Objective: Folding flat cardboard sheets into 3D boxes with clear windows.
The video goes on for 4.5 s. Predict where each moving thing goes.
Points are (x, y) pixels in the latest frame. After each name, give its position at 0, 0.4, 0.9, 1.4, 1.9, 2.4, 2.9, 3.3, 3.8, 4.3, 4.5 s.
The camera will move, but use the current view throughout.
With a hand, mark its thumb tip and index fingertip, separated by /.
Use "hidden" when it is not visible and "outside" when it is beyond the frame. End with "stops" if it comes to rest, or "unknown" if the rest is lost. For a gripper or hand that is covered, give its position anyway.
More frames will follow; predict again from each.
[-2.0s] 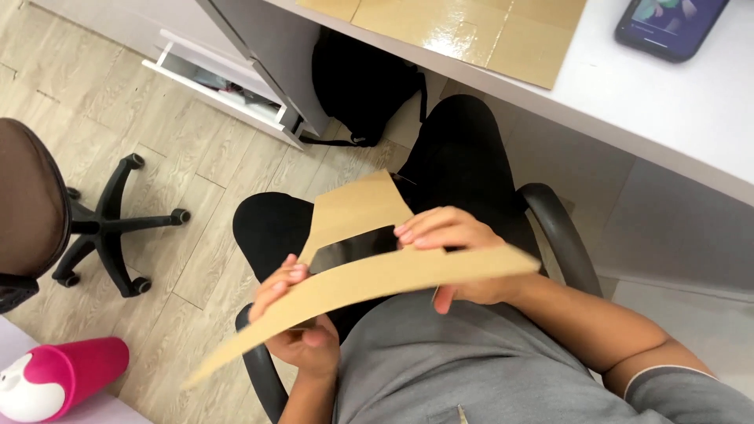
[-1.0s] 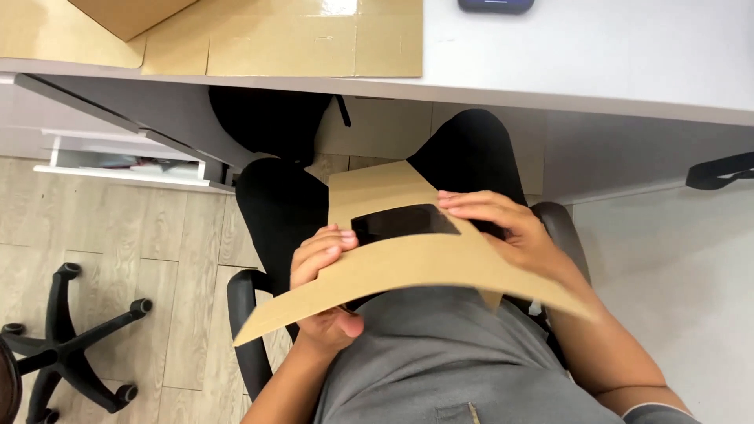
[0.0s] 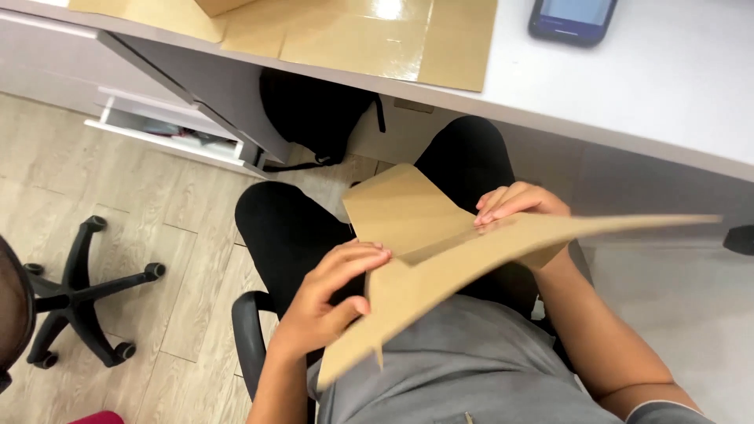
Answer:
brown cardboard box blank with clear window: (426, 241) (366, 266) (346, 276) (377, 260) (400, 249) (432, 245) (418, 249) (377, 262) (323, 272) (346, 260) (369, 252)
left hand: (368, 301)/(384, 257) (325, 303)/(325, 294) (305, 354)/(295, 329) (333, 315)/(329, 304) (343, 291)/(351, 291) (379, 283)/(357, 266) (319, 359)/(326, 323) (315, 343)/(270, 309) (297, 354)/(292, 312) (345, 340)/(275, 278) (351, 372)/(290, 268)
right hand: (527, 227)/(494, 220) (437, 257)/(419, 248) (405, 254)/(393, 251) (468, 250)/(450, 252) (502, 259)/(471, 254) (538, 265)/(540, 241) (573, 336)/(512, 297) (474, 281)/(448, 260) (409, 255)/(397, 251) (416, 285)/(428, 204) (467, 301)/(473, 220)

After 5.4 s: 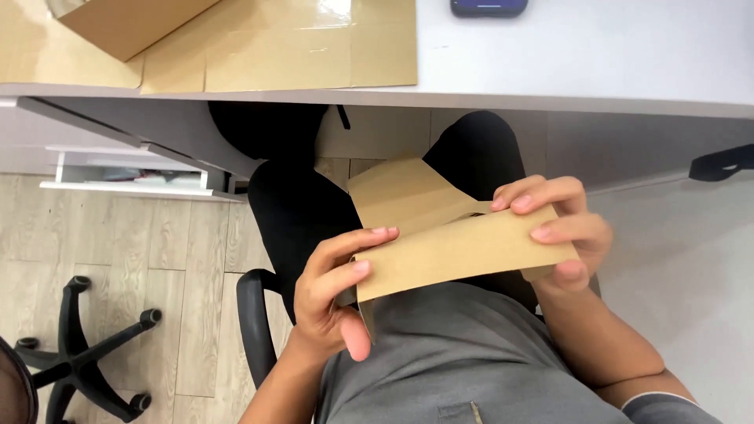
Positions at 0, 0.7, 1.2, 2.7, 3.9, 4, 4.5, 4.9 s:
brown cardboard box blank with clear window: (430, 230) (407, 241) (344, 271) (343, 273) (393, 242) (386, 243) (341, 267) (303, 284)
left hand: (359, 354)/(371, 272) (366, 330)/(357, 258) (289, 371)/(283, 318) (327, 333)/(316, 313) (352, 286)/(363, 281) (361, 285)/(355, 276) (330, 310)/(318, 322) (293, 339)/(282, 322)
right hand: (573, 264)/(536, 237) (554, 268)/(504, 256) (437, 288)/(419, 277) (416, 277)/(399, 270) (470, 237)/(465, 238) (449, 243)/(453, 231) (394, 267)/(397, 270) (354, 278)/(358, 285)

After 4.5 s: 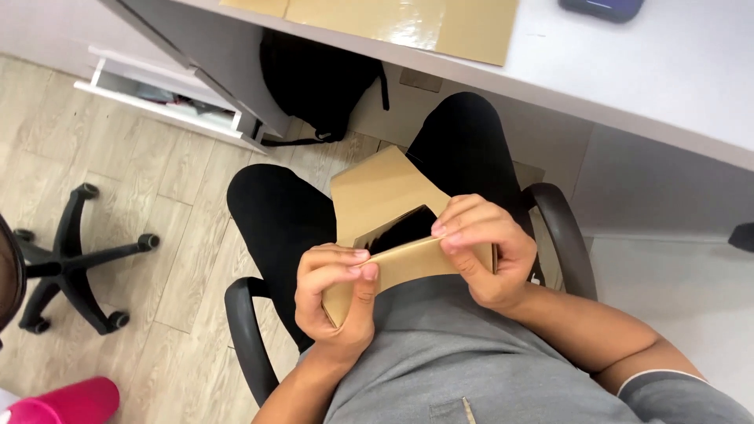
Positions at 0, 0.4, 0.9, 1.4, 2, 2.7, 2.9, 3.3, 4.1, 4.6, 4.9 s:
brown cardboard box blank with clear window: (392, 224) (350, 230) (340, 240) (366, 222) (472, 209) (382, 231) (406, 239) (409, 201) (331, 185) (403, 148) (414, 141)
left hand: (369, 263)/(357, 272) (327, 281)/(319, 262) (342, 296)/(337, 295) (349, 263)/(346, 265) (402, 298)/(390, 164) (310, 233)/(295, 186) (311, 251)/(272, 193) (345, 318)/(299, 226) (309, 274)/(266, 226) (385, 272)/(341, 198) (297, 208)/(332, 175)
right hand: (444, 239)/(449, 241) (402, 239)/(407, 245) (383, 279)/(381, 282) (423, 295)/(395, 208) (572, 234)/(563, 197) (463, 256)/(466, 190) (478, 228)/(470, 181) (477, 233)/(464, 150) (417, 270)/(404, 204) (484, 228)/(503, 126) (484, 219)/(486, 199)

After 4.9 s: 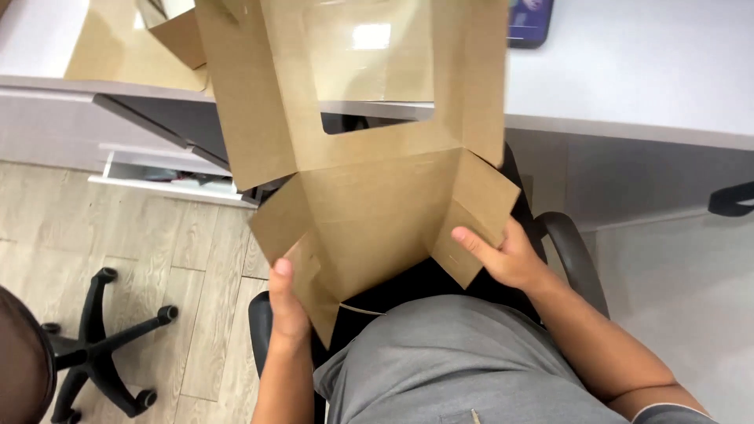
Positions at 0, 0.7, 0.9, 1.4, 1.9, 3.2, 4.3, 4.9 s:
brown cardboard box blank with clear window: (379, 177) (395, 170) (427, 152) (351, 171) (319, 192) (360, 149) (352, 137) (347, 134)
left hand: (285, 252)/(315, 219) (349, 309)/(325, 224) (375, 310)/(333, 228) (312, 283)/(326, 291) (288, 304)/(298, 295) (317, 233)/(323, 224) (348, 284)/(305, 240) (340, 307)/(310, 253)
right hand: (457, 233)/(456, 214) (495, 202)/(490, 197) (509, 185)/(511, 164) (450, 189)/(444, 165) (417, 199)/(412, 197) (464, 245)/(471, 176) (423, 242)/(418, 211) (432, 210)/(428, 193)

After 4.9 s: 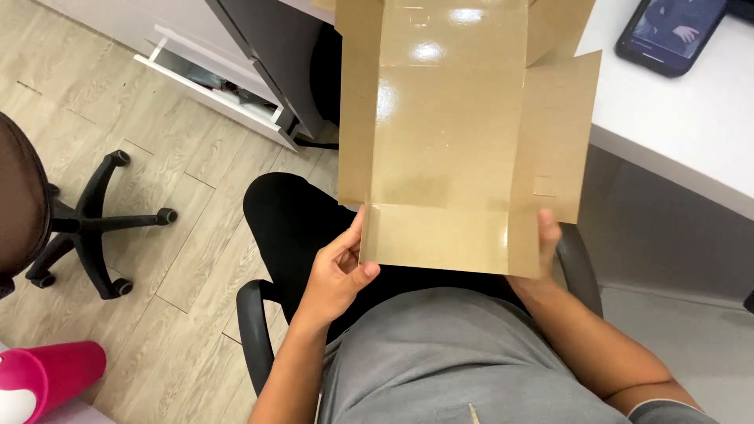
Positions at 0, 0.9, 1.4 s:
brown cardboard box blank with clear window: (450, 94) (463, 80) (468, 92)
left hand: (383, 264)/(364, 202) (379, 189)/(395, 165) (389, 197)/(399, 168)
right hand: (499, 204)/(500, 186) (739, 18)/outside (716, 79)/(674, 38)

